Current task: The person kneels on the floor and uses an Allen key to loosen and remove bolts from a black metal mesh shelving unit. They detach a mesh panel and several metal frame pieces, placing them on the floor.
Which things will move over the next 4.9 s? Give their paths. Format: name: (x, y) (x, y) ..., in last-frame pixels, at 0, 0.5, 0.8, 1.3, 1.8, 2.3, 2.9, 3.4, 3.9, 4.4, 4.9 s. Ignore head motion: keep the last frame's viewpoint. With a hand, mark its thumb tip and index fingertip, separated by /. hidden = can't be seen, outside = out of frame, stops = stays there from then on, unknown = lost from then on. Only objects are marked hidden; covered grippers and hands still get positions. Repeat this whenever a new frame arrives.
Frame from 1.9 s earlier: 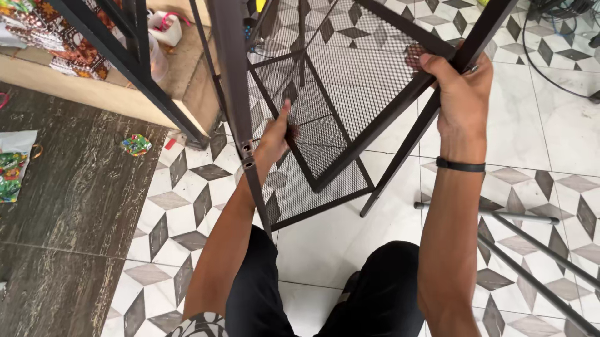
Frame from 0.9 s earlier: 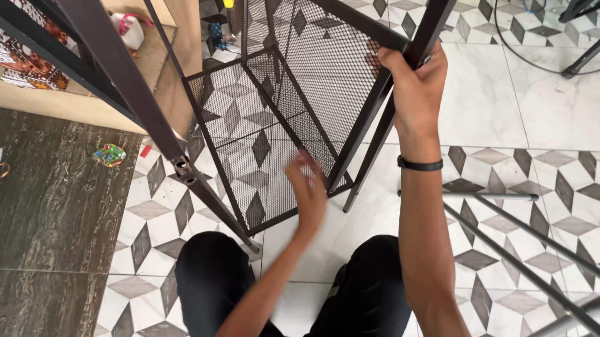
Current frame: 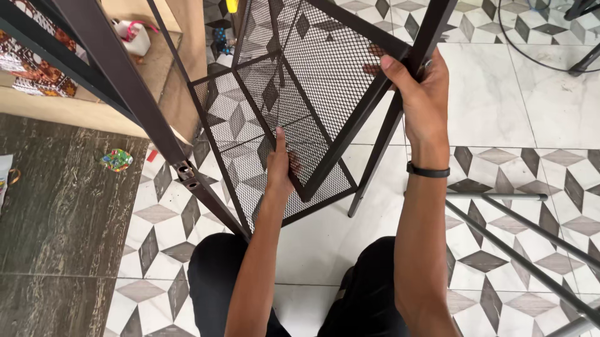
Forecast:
black mesh shelf panel: (314, 80) (310, 76) (311, 74) (294, 68) (292, 66) (294, 66) (300, 67) (299, 66) (298, 66) (302, 68) (303, 66)
silver Allen key: hidden (451, 43) (474, 50) (455, 58) (482, 80) (475, 75) (475, 84) (481, 88) (468, 89) (471, 89) (467, 86)
small dark bolt: hidden hidden hidden hidden (440, 72) (443, 66) (442, 76) (447, 73) (445, 72) (449, 74) (452, 74)
left hand: (279, 130)/(297, 149) (275, 127)/(275, 153) (276, 127)/(277, 147) (266, 129)/(264, 143) (268, 129)/(265, 130) (269, 127)/(265, 138) (274, 127)/(268, 143) stops
right hand: (385, 59)/(397, 51) (481, 51)/(422, 61) (475, 57)/(440, 74) (454, 67)/(431, 73) (488, 78)/(474, 86) (470, 75)/(463, 73) (469, 83)/(470, 79) (475, 87)/(483, 92) (473, 87)/(482, 109) (489, 79)/(463, 98) (477, 96)/(475, 101)

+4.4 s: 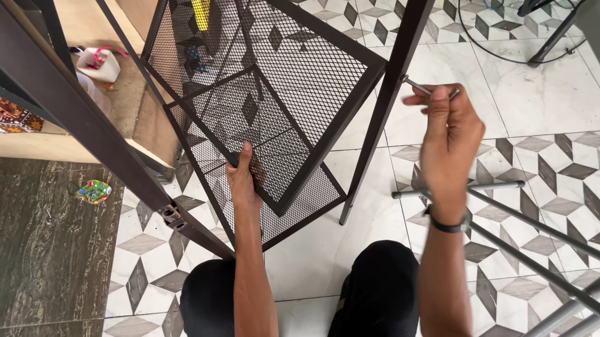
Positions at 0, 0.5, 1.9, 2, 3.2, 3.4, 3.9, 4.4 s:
black mesh shelf panel: (266, 82) (267, 81) (269, 83) (271, 85) (270, 94) (271, 93) (275, 104) (281, 105)
silver Allen key: (427, 91) (422, 88) (417, 86) (415, 83) (429, 99) (422, 93) (399, 118) (377, 141)
small dark bolt: (405, 79) (408, 78) (408, 79) (406, 78) (413, 89) (415, 88) (412, 81) (412, 81)
left hand: (247, 144)/(242, 161) (248, 143)/(242, 159) (248, 146)/(244, 161) (252, 148)/(249, 157) (251, 150)/(249, 152) (255, 155)/(250, 157) (257, 152)/(249, 161) (258, 152)/(263, 166)
right hand: (441, 80)/(420, 100) (432, 97)/(432, 102) (419, 95)/(426, 98) (423, 91)/(428, 93) (422, 96)/(428, 107) (423, 101)/(433, 107) (420, 86)/(435, 100) (353, 153)/(363, 142)

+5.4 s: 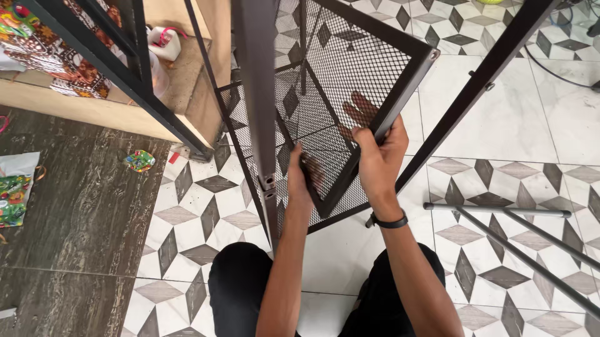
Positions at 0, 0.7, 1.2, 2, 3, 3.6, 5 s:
black mesh shelf panel: (342, 94) (346, 114) (341, 153) outside hidden outside outside
left hand: (300, 138)/(315, 148) (307, 157)/(322, 160) (315, 201)/(344, 231) outside unknown
right hand: (358, 127)/(366, 122) (367, 129)/(374, 116) (469, 46)/(469, 25) unknown

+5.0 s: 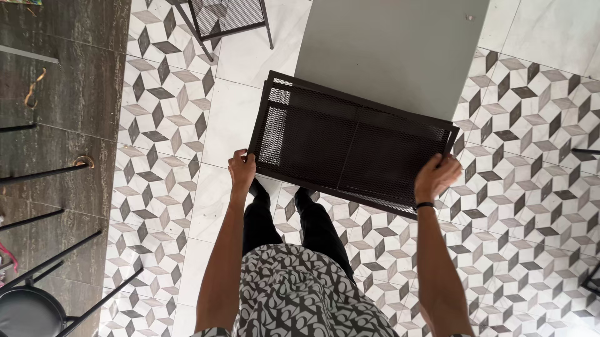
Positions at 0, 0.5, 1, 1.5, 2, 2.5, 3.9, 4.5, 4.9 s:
black mesh shelf panel: (352, 145) (367, 120) stops
black metal shelving frame: (228, 14) (228, 14) (228, 14) (228, 14) (228, 14) (228, 14) outside outside outside
left hand: (251, 155)/(243, 151) (230, 114)/(222, 106) (234, 80)/(234, 75) (210, 50)/(210, 47) outside outside outside outside outside
right hand: (440, 154)/(446, 156) (328, 118)/(341, 122) (305, 106)/(324, 107) (262, 53)/(275, 56) outside outside outside outside outside

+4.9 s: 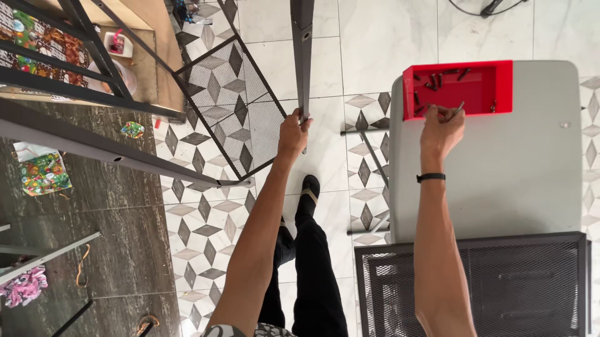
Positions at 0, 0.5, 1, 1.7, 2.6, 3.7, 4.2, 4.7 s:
silver Allen key: (458, 109) (371, 33) hidden hidden hidden hidden hidden hidden
black metal shelving frame: (234, 108) (239, 106) (232, 104) (224, 119) (216, 122) (216, 134) (221, 138) (221, 131)
short black metal pole: hidden hidden outside (331, 10) (313, 15) (304, 8) (212, 22) (301, 26)
long black metal pole: (98, 150) (98, 150) (98, 150) (93, 162) (68, 140) (84, 138) stops
left hand: (311, 119)/(307, 112) (310, 123)/(303, 115) (259, 176)/(265, 165) (144, 159)/(150, 157) (121, 185)/(128, 195) (256, 161)/(252, 145) (267, 152)/(261, 133) (280, 162)/(273, 144)
right hand: (434, 105)/(443, 116) (353, 41)/(334, 27) (328, 29)/(305, 37) (306, 68)/(292, 73) (265, 117)/(241, 122) (264, 117)/(244, 133) (196, 125)/(208, 126) (266, 86)/(241, 93)

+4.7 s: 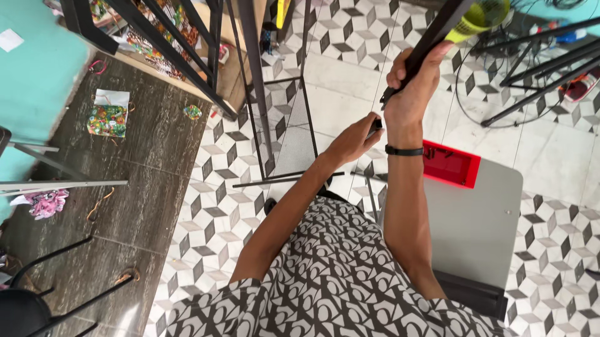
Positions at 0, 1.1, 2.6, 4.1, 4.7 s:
black metal shelving frame: (286, 131) (306, 133) (364, 163) (370, 171) (370, 148)
short black metal pole: (429, 45) (564, 147) (474, 317) (457, 275) (457, 275)
left hand: (383, 133)/(378, 121) (369, 129)/(364, 123) (384, 184)/(377, 184) (385, 200)/(378, 198) (395, 179)/(395, 174)
right hand: (451, 51)/(412, 62) outside/(574, 145) (480, 321)/(456, 307) (444, 278)/(442, 280) (411, 172)/(418, 169)

